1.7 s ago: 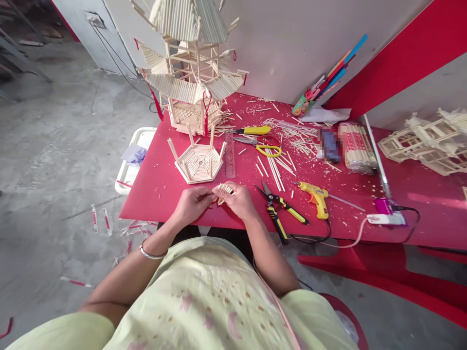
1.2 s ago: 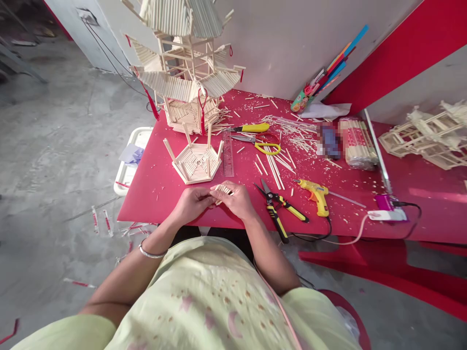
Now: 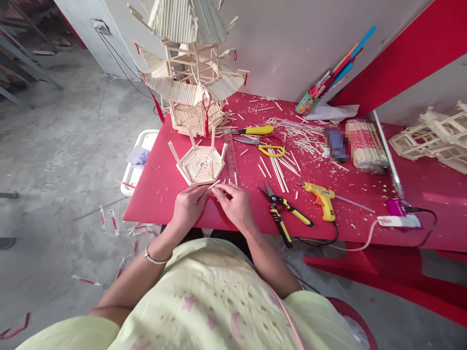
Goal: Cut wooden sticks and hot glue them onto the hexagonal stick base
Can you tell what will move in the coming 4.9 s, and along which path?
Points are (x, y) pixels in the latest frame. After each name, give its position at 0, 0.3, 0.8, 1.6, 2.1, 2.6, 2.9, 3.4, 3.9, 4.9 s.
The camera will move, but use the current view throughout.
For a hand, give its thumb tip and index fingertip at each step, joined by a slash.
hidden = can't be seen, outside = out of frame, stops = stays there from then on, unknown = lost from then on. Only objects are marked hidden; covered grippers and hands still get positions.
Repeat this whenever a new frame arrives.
yellow hot glue gun: (322, 196) (322, 196) (324, 197) (288, 203) (265, 208) (248, 189) (248, 186) (272, 197) (252, 187) (246, 187)
hexagonal stick base with posts: (201, 164) (201, 164) (201, 164) (205, 168) (213, 173) (210, 167) stops
short wooden stick: (213, 185) (216, 188) (217, 185) hidden hidden hidden hidden (195, 194) (193, 186) (206, 186)
left hand: (210, 191)/(213, 189) (209, 190)/(211, 187) (208, 193)/(207, 196) (203, 190)/(204, 192) (206, 194)/(209, 195) (211, 184)/(211, 184) (206, 187)/(207, 186) (203, 193)/(203, 191) (197, 185)/(195, 185) (201, 189)/(203, 188)
right hand: (216, 189)/(214, 188) (227, 191)/(224, 189) (325, 209)/(335, 202) (278, 214)/(281, 208) (251, 216)/(254, 212) (232, 200)/(234, 190) (232, 199)/(236, 190) (256, 206)/(258, 207) (247, 198)/(250, 193) (240, 193)/(247, 194)

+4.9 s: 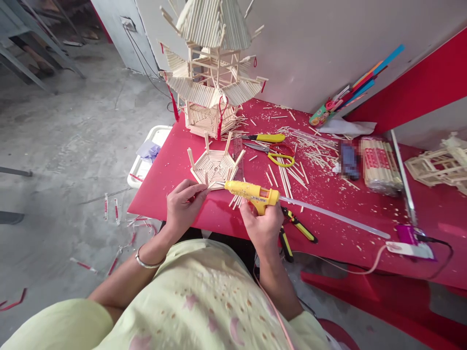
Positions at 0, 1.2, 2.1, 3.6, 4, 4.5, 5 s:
yellow hot glue gun: (255, 195) (255, 195) (263, 195) (296, 195) (297, 186) (301, 189) (301, 189)
short wooden stick: (212, 188) (215, 189) (222, 183) (228, 189) (230, 188) (226, 188) (222, 184)
black and yellow cutting pliers: (290, 223) (290, 223) (290, 223) (279, 216) (284, 221) stops
left hand: (207, 190)/(209, 189) (214, 194)/(214, 192) (217, 186)/(217, 188) (221, 188)/(219, 192) (226, 186)/(223, 191) (225, 183)/(220, 195) (222, 185)/(219, 196)
right hand: (246, 199)/(253, 201) (249, 201)/(254, 199) (256, 203)/(261, 202) (280, 200)/(288, 206) (301, 189)/(304, 191) (227, 192)/(223, 188) (224, 187)/(222, 187)

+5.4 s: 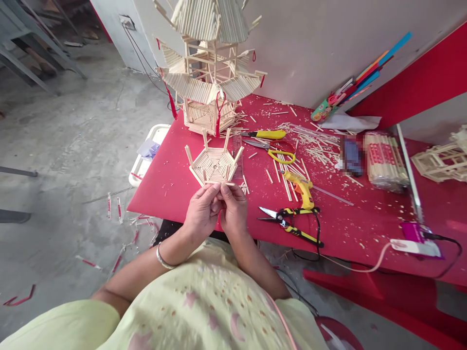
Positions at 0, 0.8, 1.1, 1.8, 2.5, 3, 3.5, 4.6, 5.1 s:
short wooden stick: (222, 184) (211, 179) (211, 177) (212, 176) (211, 176) (212, 176) (212, 176) (218, 184) (218, 184)
left hand: (220, 183)/(217, 194) (207, 186)/(201, 166) (209, 183)/(205, 167) (207, 182)/(205, 173) (205, 184)/(205, 174) (206, 183)/(204, 172) (210, 182)/(205, 172) (202, 195)/(206, 196) (233, 208)/(235, 210)
right hand: (224, 185)/(222, 188) (220, 174)/(218, 179) (219, 173)/(219, 178) (221, 171)/(221, 175) (222, 171)/(220, 174) (222, 171)/(221, 174) (222, 170)/(219, 173) (250, 187)/(250, 186) (260, 190)/(256, 189)

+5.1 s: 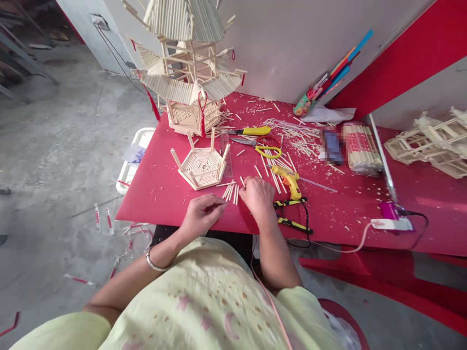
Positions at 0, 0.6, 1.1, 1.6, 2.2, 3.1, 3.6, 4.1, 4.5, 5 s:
yellow hot glue gun: (289, 180) (289, 180) (289, 177) (279, 182) (262, 193) (229, 187) (227, 188) (232, 188) stops
short wooden stick: hidden (233, 191) (230, 194) (178, 191) (178, 193) (189, 189) (188, 190) (182, 189) (178, 186) (179, 186)
left hand: (224, 206)/(227, 207) (231, 190)/(227, 191) (236, 195)/(234, 199) (180, 184)/(178, 187) (181, 189)/(180, 191) (191, 195)/(188, 194) (191, 196)/(187, 194) (183, 190)/(183, 193) (177, 184)/(178, 187) (179, 183)/(179, 188)
right hand: (250, 186)/(246, 185) (238, 201)/(231, 192) (294, 188)/(298, 183) unknown

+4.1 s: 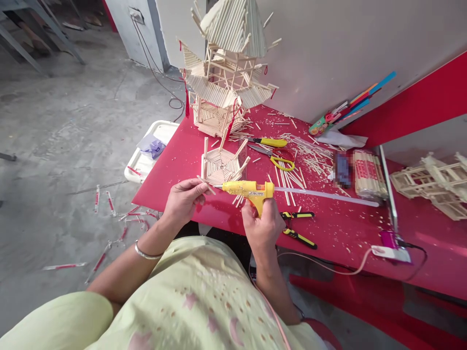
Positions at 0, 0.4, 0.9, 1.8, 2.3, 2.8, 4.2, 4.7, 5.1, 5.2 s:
yellow hot glue gun: (252, 192) (251, 194) (251, 193) (298, 198) stops
short wooden stick: (207, 185) (203, 181) (204, 181) (206, 175) (204, 177) (205, 179) (225, 185) stops
left hand: (208, 185)/(205, 188) (204, 179)/(200, 182) (206, 179)/(202, 183) (210, 174)/(206, 175) (209, 178)/(205, 184) (209, 179)/(206, 184) (219, 185)/(218, 179) (221, 188)/(220, 180) stops
right hand: (251, 201)/(257, 200) (252, 204)/(257, 206) (250, 202)/(255, 202) (234, 192)/(235, 187) (208, 185)/(205, 181) (211, 183)/(207, 185) (236, 180)/(232, 185) (238, 179)/(234, 183) stops

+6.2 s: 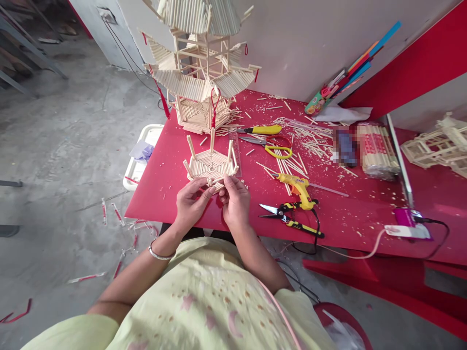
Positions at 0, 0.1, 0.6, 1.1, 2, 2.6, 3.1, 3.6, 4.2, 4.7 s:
left hand: (214, 190)/(212, 182) (214, 190)/(212, 183) (212, 190)/(211, 182) (213, 190)/(212, 182) (212, 190)/(210, 182) (212, 190)/(211, 183) (212, 191)/(210, 183) (183, 181)/(179, 176) (193, 184)/(190, 174) (193, 190)/(193, 183)
right hand: (227, 175)/(224, 180) (227, 175)/(224, 180) (226, 176)/(223, 180) (225, 176)/(223, 180) (225, 176)/(222, 181) (224, 176)/(221, 181) (224, 179)/(219, 183) (252, 194)/(251, 191) (250, 193)/(248, 193) (246, 192)/(245, 192)

